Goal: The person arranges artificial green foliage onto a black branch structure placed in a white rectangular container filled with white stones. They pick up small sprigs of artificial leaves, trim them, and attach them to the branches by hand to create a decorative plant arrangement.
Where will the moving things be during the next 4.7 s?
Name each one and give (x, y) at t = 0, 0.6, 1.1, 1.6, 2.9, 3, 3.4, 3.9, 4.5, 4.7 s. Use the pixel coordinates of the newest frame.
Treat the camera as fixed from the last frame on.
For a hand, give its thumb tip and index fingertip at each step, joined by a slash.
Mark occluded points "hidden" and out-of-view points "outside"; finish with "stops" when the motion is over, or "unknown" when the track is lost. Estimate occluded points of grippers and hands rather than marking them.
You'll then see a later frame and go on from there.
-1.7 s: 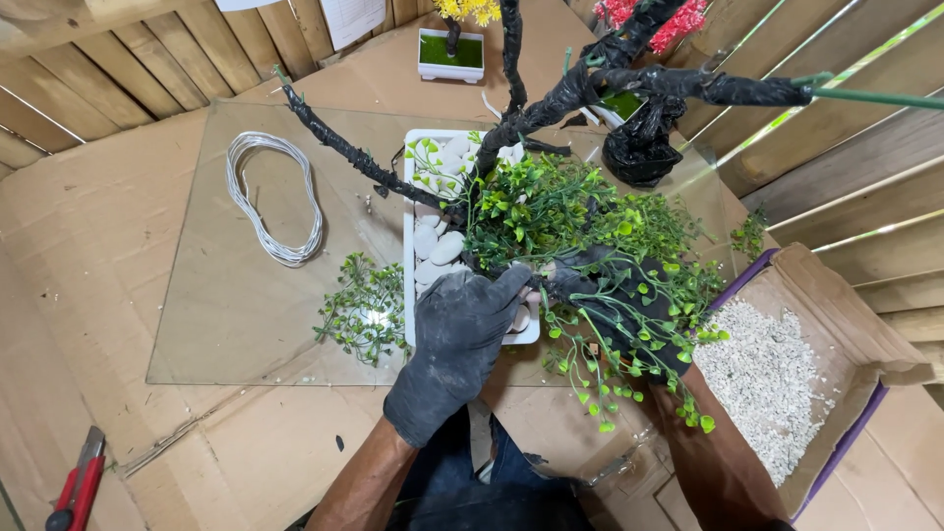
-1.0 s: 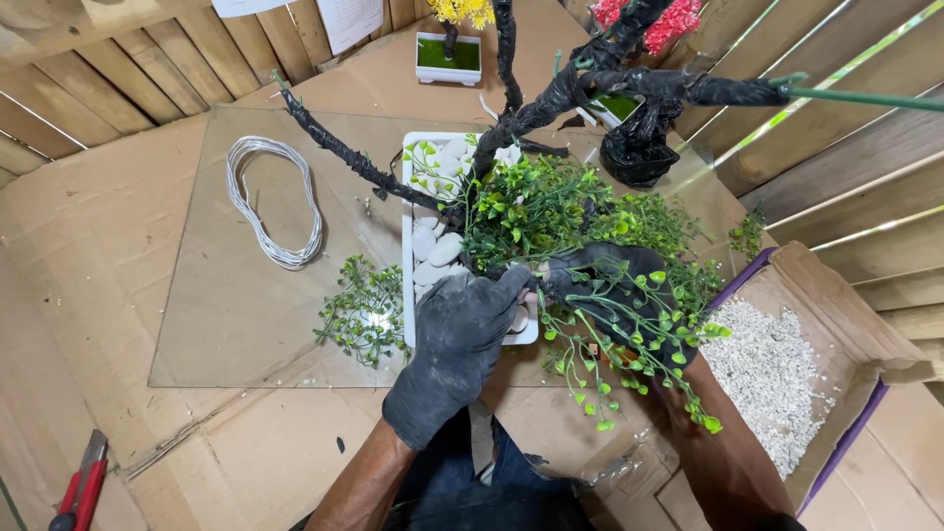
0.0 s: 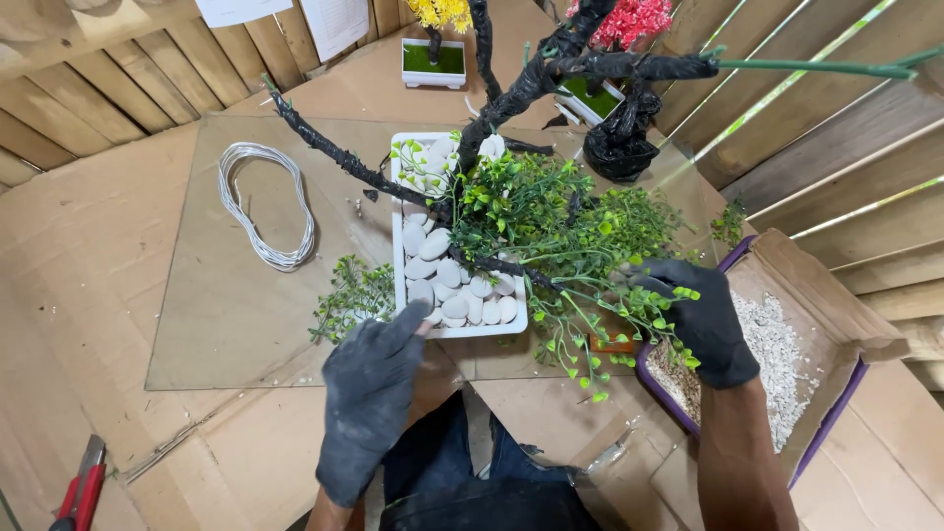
small bunch of green sprigs: (352, 299) (352, 299) (352, 299) (352, 299) (352, 299) (352, 299) (352, 299) (352, 299) (353, 290) (327, 294)
left hand: (413, 330)/(428, 338) (311, 399)/(307, 384) (328, 404)/(330, 390) (325, 398)/(315, 383) (327, 396)/(316, 380) (327, 397)/(314, 381) (327, 396)/(316, 380) (340, 385)/(327, 374) (413, 333)/(396, 299) (325, 309)/(321, 285)
right hand: (641, 309)/(627, 288) (591, 389)/(583, 388) (532, 392)/(525, 388) (523, 366)/(527, 341) (509, 364)/(529, 325) (508, 365)/(523, 327) (502, 359)/(498, 342) (493, 332)/(467, 330) (474, 324)/(458, 329) (476, 327)/(457, 334)

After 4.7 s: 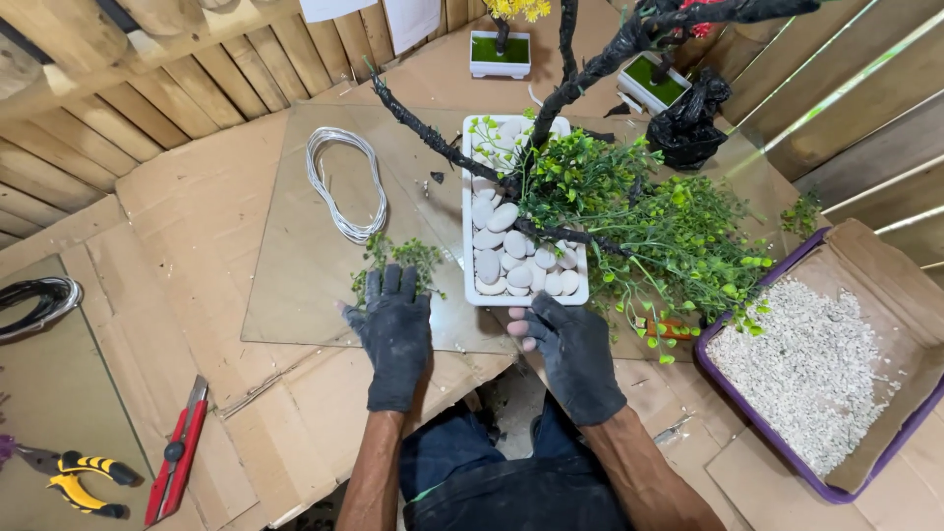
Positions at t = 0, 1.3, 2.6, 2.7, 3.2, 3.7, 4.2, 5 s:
white planter with stones and black branch tree: (524, 209) (525, 214) (504, 206) (508, 208) (515, 211) (516, 214) (517, 217) (541, 220)
small bunch of green sprigs: (398, 268) (393, 290) stops
green sprig with cupped leaves: hidden hidden hidden hidden hidden (770, 209) (757, 228) (678, 277)
left hand: (401, 278)/(395, 258) (471, 272)/(473, 260) (449, 291)/(451, 275) (453, 290)/(455, 274) (455, 286)/(452, 271) (463, 279)/(465, 295) (461, 285)/(459, 282) (678, 333)/(691, 338)
right hand: (541, 299)/(523, 306) (543, 299)/(525, 315) (694, 272)/(705, 263) (682, 271)/(691, 262) (756, 236)/(767, 234) (828, 215)/(816, 198) (838, 225)/(840, 226) (698, 379)/(703, 371)

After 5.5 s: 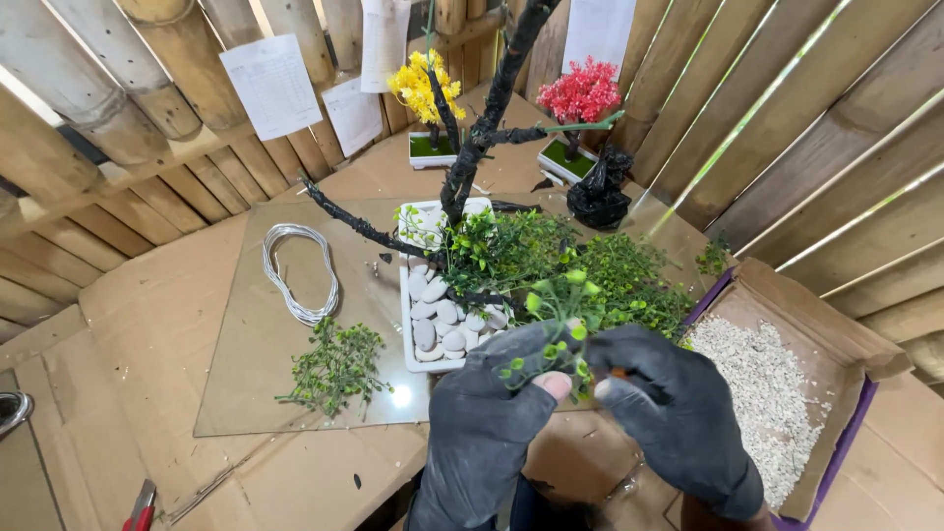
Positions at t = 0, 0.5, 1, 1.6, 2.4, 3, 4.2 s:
green sprig with cupped leaves: (555, 332) (586, 299) (647, 286) outside outside outside outside
left hand: (559, 375)/(555, 333) (569, 353)/(572, 314) (608, 360)/(617, 299) (509, 40)/outside outside outside outside
right hand: (600, 380)/(596, 360) (550, 390)/(545, 360) (594, 353)/(597, 357) outside/(786, 6) outside outside outside

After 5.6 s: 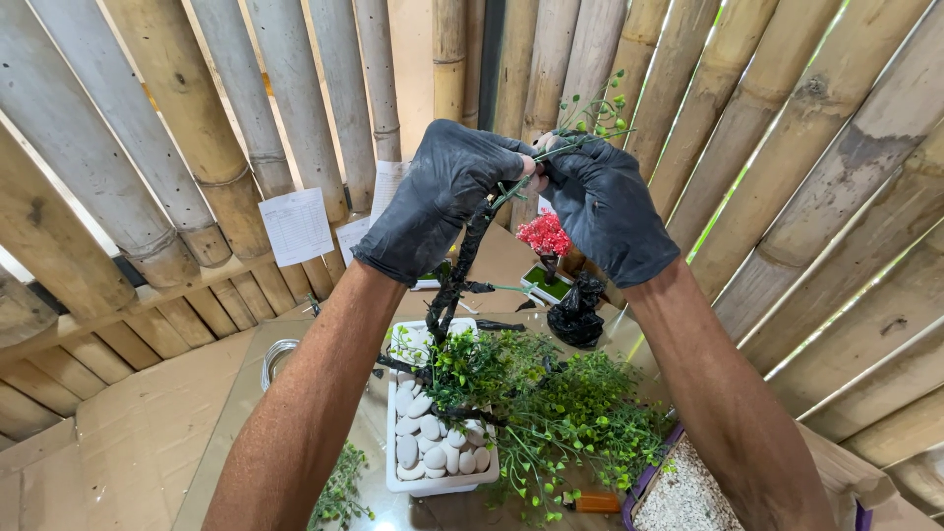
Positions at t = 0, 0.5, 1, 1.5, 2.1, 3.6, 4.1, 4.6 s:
green sprig with cupped leaves: (594, 115) (595, 118) (642, 139) (739, 118) (679, 132) (668, 172) (665, 185) (670, 174)
left hand: (532, 168)/(537, 163) (532, 162)/(540, 164) (517, 167)/(526, 162) (509, 206)/(512, 166) (504, 188)/(512, 161) (517, 191)/(524, 171) (512, 185)/(523, 181) (517, 180)/(524, 178)
right hand: (548, 162)/(546, 148) (556, 150)/(554, 141) (600, 139)/(599, 133) (601, 159)/(580, 165) (559, 159)/(539, 169) (547, 166)/(543, 166) (548, 162)/(538, 157) (541, 160)/(536, 158)

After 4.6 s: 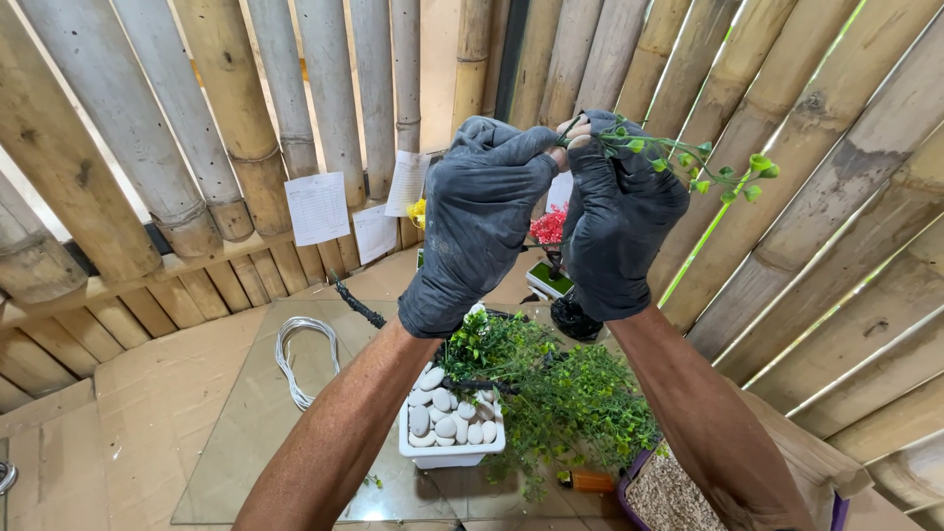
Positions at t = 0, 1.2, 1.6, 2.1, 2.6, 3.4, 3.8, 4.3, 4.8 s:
green sprig with cupped leaves: (690, 155) (688, 146) (682, 146) (652, 215) (674, 255) stops
left hand: (560, 153)/(566, 151) (573, 166)/(551, 133) (570, 164)/(546, 137) (555, 157)/(537, 123) (497, 186)/(487, 153) outside outside outside outside
right hand: (581, 137)/(578, 135) (577, 131)/(579, 129) (566, 135)/(570, 131) (579, 184)/(576, 165) (653, 260)/(650, 246) (634, 412)/(632, 407) (619, 476)/(644, 489) (643, 471)/(639, 480) (655, 448)/(662, 471)

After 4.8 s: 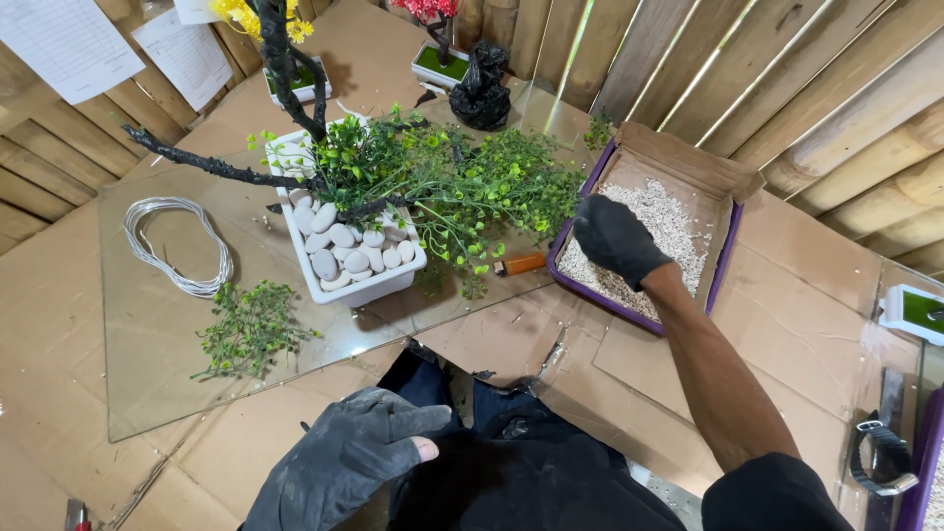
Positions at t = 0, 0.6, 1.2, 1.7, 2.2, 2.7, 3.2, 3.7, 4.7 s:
green sprig with cupped leaves: (546, 214) (561, 178) (544, 154) (548, 171) (528, 251) (534, 270) (515, 291) (518, 291) (383, 249)
left hand: (426, 452)/(444, 411) (444, 405)/(457, 378) (459, 399)/(466, 372) (498, 309)/(500, 287) (520, 271)/(530, 256) (513, 265)/(513, 258) (499, 266)/(491, 255) (474, 251)/(472, 240) (487, 238)/(463, 185)
right hand: (577, 216)/(586, 236) (624, 144)/(613, 131) (623, 108)/(607, 100) (635, 136)/(620, 128) (635, 230)/(627, 237) (600, 246)/(598, 251) (559, 269)/(553, 271) (565, 274)/(557, 275) (501, 212)/(499, 190)

